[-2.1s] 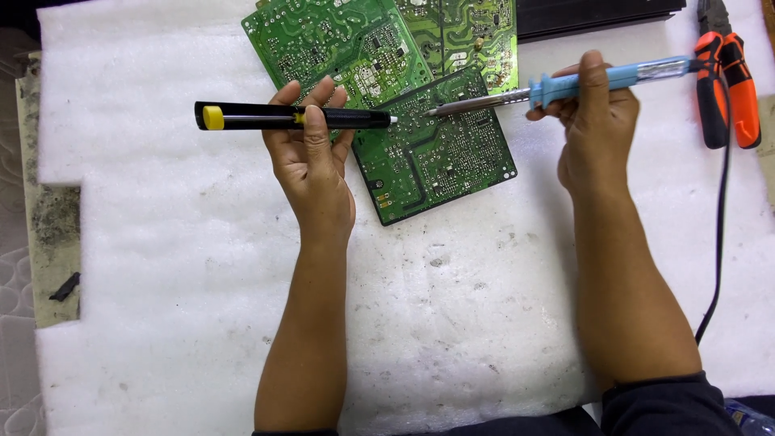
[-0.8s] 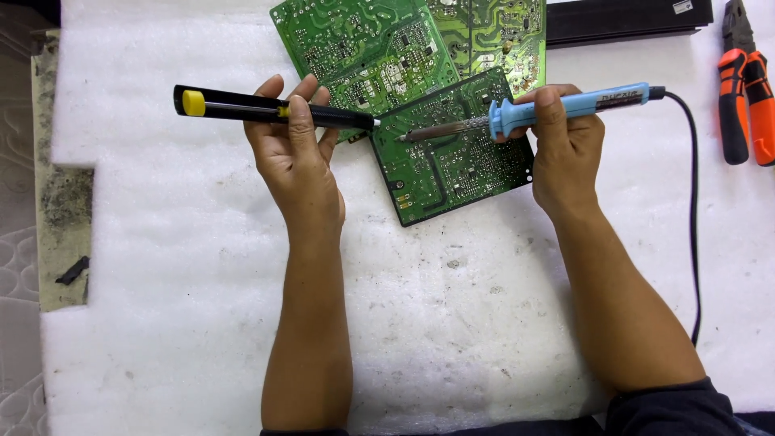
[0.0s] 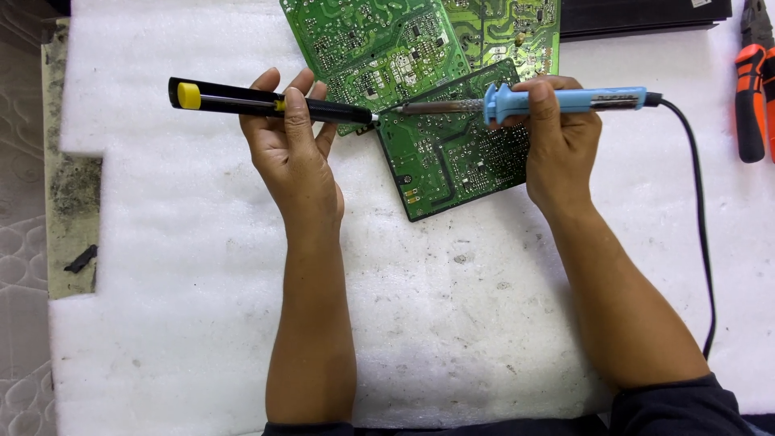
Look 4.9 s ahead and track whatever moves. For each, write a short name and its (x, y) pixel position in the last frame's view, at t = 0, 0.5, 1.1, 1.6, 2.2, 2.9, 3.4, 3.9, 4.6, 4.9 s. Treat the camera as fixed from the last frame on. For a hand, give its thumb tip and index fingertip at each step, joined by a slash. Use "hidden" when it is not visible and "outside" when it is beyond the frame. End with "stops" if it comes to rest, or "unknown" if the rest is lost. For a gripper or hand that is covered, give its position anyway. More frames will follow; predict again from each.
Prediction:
black and yellow desoldering pump: (271, 104) (274, 105) (264, 107) (306, 108) (294, 110) (342, 112) (358, 125) (391, 132) (340, 115) (344, 113)
blue soldering iron: (521, 103) (539, 109) (506, 118) (560, 118) (577, 106) (592, 103) (664, 47) (618, 107) (629, 103) (623, 106)
dark green circuit board with black edge: (460, 142) (460, 142) (460, 142) (460, 142) (448, 146) (461, 141) (477, 145) (477, 145) (482, 145) (475, 147)
left hand: (291, 96)/(276, 79) (292, 97)/(275, 78) (282, 98)/(266, 80) (328, 107)/(317, 81) (314, 108)/(308, 86) (328, 97)/(332, 85) (348, 108)/(352, 97) (370, 114)/(380, 103) (356, 109)/(343, 90) (362, 109)/(348, 88)
right hand: (535, 86)/(515, 91) (547, 88)/(527, 98) (513, 103)/(500, 107) (580, 84)/(551, 105) (604, 78)/(569, 96) (648, 83)/(594, 98) outside/(678, 50) (684, 96)/(625, 105) (676, 71)/(624, 98) (666, 71)/(620, 100)

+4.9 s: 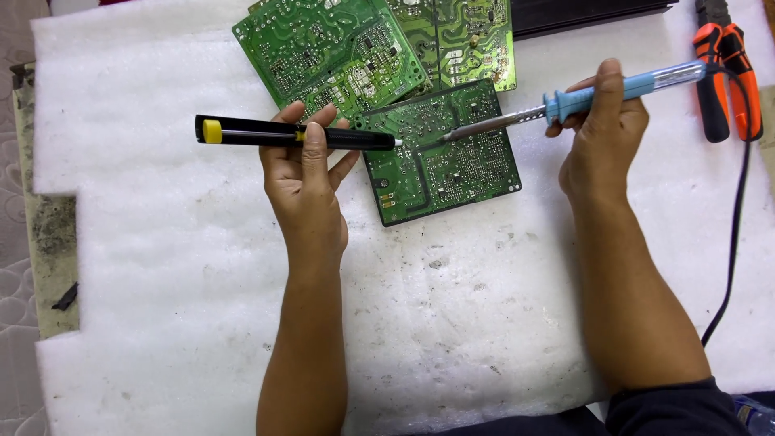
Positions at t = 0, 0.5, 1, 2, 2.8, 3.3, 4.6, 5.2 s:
black and yellow desoldering pump: (297, 136) (305, 136) (305, 135) (294, 128) (256, 131) (248, 132) (312, 136) (321, 129)
blue soldering iron: (576, 102) (578, 100) (574, 102) (597, 84) (500, 114) (489, 117) (524, 118) (550, 115)
left hand: (313, 131)/(299, 111) (317, 129)/(309, 112) (306, 129)/(306, 116) (311, 126)/(300, 105) (271, 126)/(260, 110) (262, 128)/(251, 110) (273, 141)/(286, 124) (287, 133)/(298, 118)
right hand: (612, 65)/(574, 96) (614, 61)/(573, 97) (607, 64)/(567, 96) (643, 56)/(596, 74) (517, 95)/(492, 102) (501, 103)/(481, 106) (564, 96)/(520, 105) (581, 85)/(544, 109)

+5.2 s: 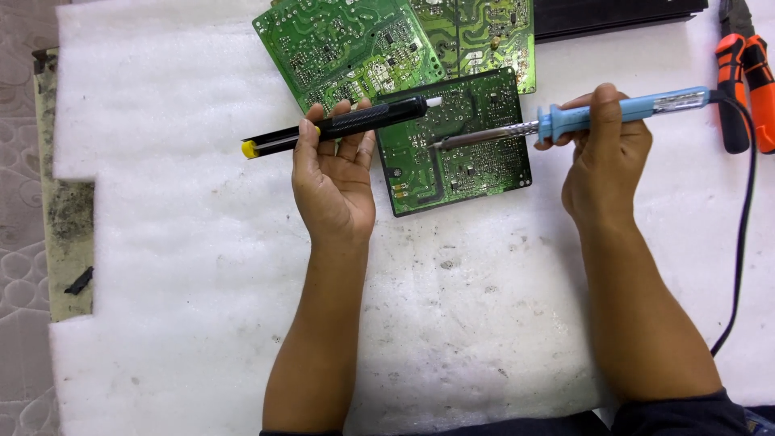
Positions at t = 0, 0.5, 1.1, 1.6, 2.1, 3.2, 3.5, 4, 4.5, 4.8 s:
black and yellow desoldering pump: (340, 125) (350, 120) (298, 126) (327, 133) (371, 141) (388, 149) (392, 152) (371, 148) stops
blue soldering iron: (572, 119) (574, 115) (549, 132) (618, 113) (633, 111) (642, 89) (667, 83) (638, 89) (607, 107) (600, 111)
left hand: (307, 127)/(318, 112) (316, 119)/(329, 104) (291, 117)/(294, 106) (346, 132)/(337, 111) (398, 147)/(389, 124) (421, 160)/(408, 134) (426, 162)/(412, 136) (402, 149)/(391, 130) stops
right hand: (605, 89)/(565, 113) (608, 82)/(567, 108) (569, 99)/(537, 124) (659, 73)/(613, 105) (674, 68)/(628, 106) (694, 58)/(636, 81) (729, 53)/(665, 74) (692, 58)/(637, 80) (644, 68)/(600, 102) (632, 73)/(588, 107)

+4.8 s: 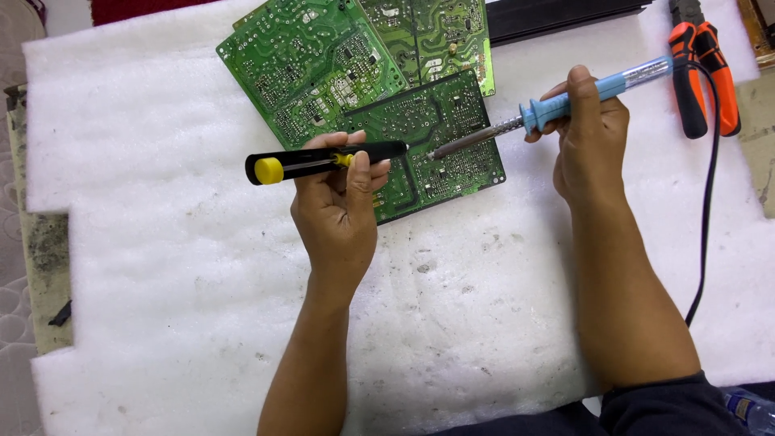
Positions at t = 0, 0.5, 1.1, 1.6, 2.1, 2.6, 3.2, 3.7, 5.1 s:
black and yellow desoldering pump: (329, 160) (330, 160) (335, 159) (297, 159) (273, 156) (280, 154) (301, 137) (297, 136) (249, 139)
blue soldering iron: (553, 108) (553, 107) (535, 120) (565, 102) (558, 97) (546, 95) (542, 95) (538, 95) (521, 75)
left hand: (362, 160)/(350, 143) (364, 160)/(350, 141) (368, 160)/(356, 142) (329, 155)/(324, 140) (303, 150)/(295, 139) (305, 148)/(297, 136) (315, 134)/(312, 124) (310, 132)/(309, 123) (244, 139)/(243, 127)
right hand: (578, 69)/(543, 105) (578, 68)/(544, 103) (554, 80)/(525, 117) (597, 63)/(560, 98) (595, 64)/(554, 90) (581, 62)/(545, 88) (569, 61)/(543, 89) (565, 62)/(536, 88) (541, 38)/(516, 66)

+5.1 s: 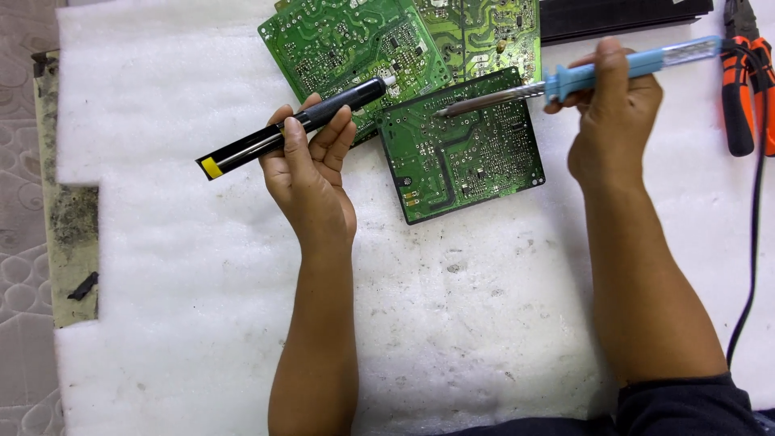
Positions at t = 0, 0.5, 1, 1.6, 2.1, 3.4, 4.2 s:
black and yellow desoldering pump: (295, 126) (277, 131) (274, 134) (272, 133) (273, 134) (280, 135) (294, 136)
blue soldering iron: (579, 79) (540, 78) (518, 91) (509, 100) (508, 95) (523, 118) (533, 122)
left hand: (292, 126)/(289, 113) (296, 126)/(279, 111) (291, 127)/(279, 116) (291, 126)/(278, 114) (293, 127)/(280, 114) (300, 129)/(292, 118) (316, 130)/(308, 120)
right hand: (607, 42)/(574, 70) (570, 46)/(537, 71) (531, 61)/(508, 82) (520, 72)/(499, 88) (517, 65)/(498, 84) (526, 86)/(510, 105) (539, 87)/(517, 107)

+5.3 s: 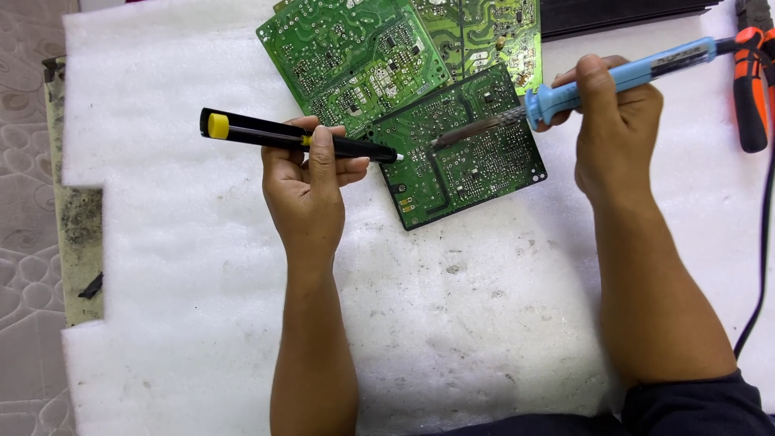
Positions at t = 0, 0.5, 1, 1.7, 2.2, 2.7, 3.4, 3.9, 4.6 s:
black and yellow desoldering pump: (300, 139) (295, 139) (294, 140) (288, 140) stops
blue soldering iron: (567, 97) (544, 102) (533, 112) (543, 99) (559, 96) (561, 103) (561, 96) (548, 98) (551, 114)
left hand: (322, 132)/(313, 124) (317, 132)/(309, 123) (315, 133)/(309, 124) (309, 133)/(303, 125) stops
right hand: (585, 56)/(556, 84) (556, 66)/(528, 91) (539, 75)/(516, 106) (557, 63)/(528, 87) (580, 57)/(545, 83) (578, 62)/(549, 95) (578, 56)/(548, 90) (565, 62)/(534, 89) (558, 75)/(538, 105)

